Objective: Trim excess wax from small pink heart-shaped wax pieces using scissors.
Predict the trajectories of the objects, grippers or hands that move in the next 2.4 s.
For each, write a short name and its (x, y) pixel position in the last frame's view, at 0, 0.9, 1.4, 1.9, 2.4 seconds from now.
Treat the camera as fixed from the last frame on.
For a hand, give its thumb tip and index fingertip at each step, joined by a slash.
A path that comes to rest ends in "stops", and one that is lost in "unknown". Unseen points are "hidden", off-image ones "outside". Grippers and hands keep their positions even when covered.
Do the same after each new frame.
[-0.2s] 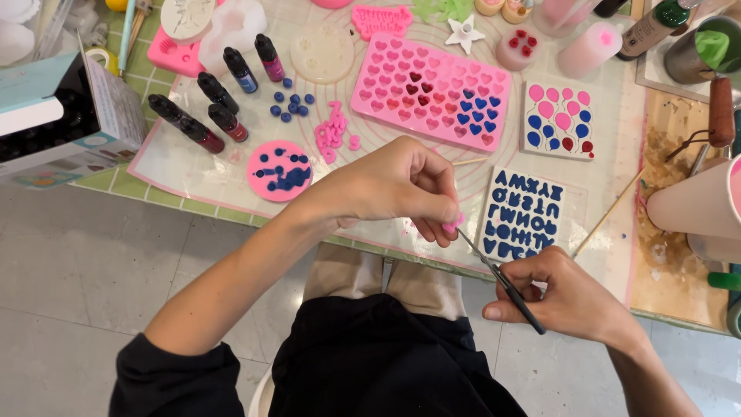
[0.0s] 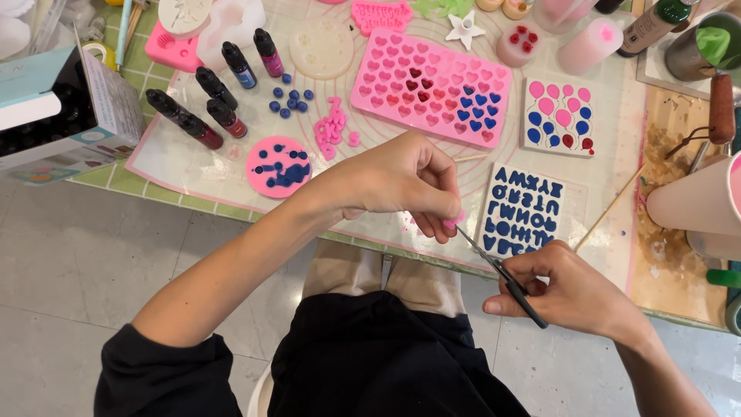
small pink wax piece: (455, 219) (455, 215) (476, 189) (476, 200) (472, 204)
black-handled scissors: (502, 272) (508, 266) (511, 255) (516, 263) (514, 263)
left hand: (457, 211)/(449, 217) (461, 206)/(454, 210) (468, 187)/(467, 193) (470, 195)/(467, 205) (468, 200)/(460, 210)
right hand: (489, 307)/(521, 297) (487, 292)/(536, 296) (492, 279)/(536, 294) (497, 295)/(523, 293) (494, 294)/(542, 295)

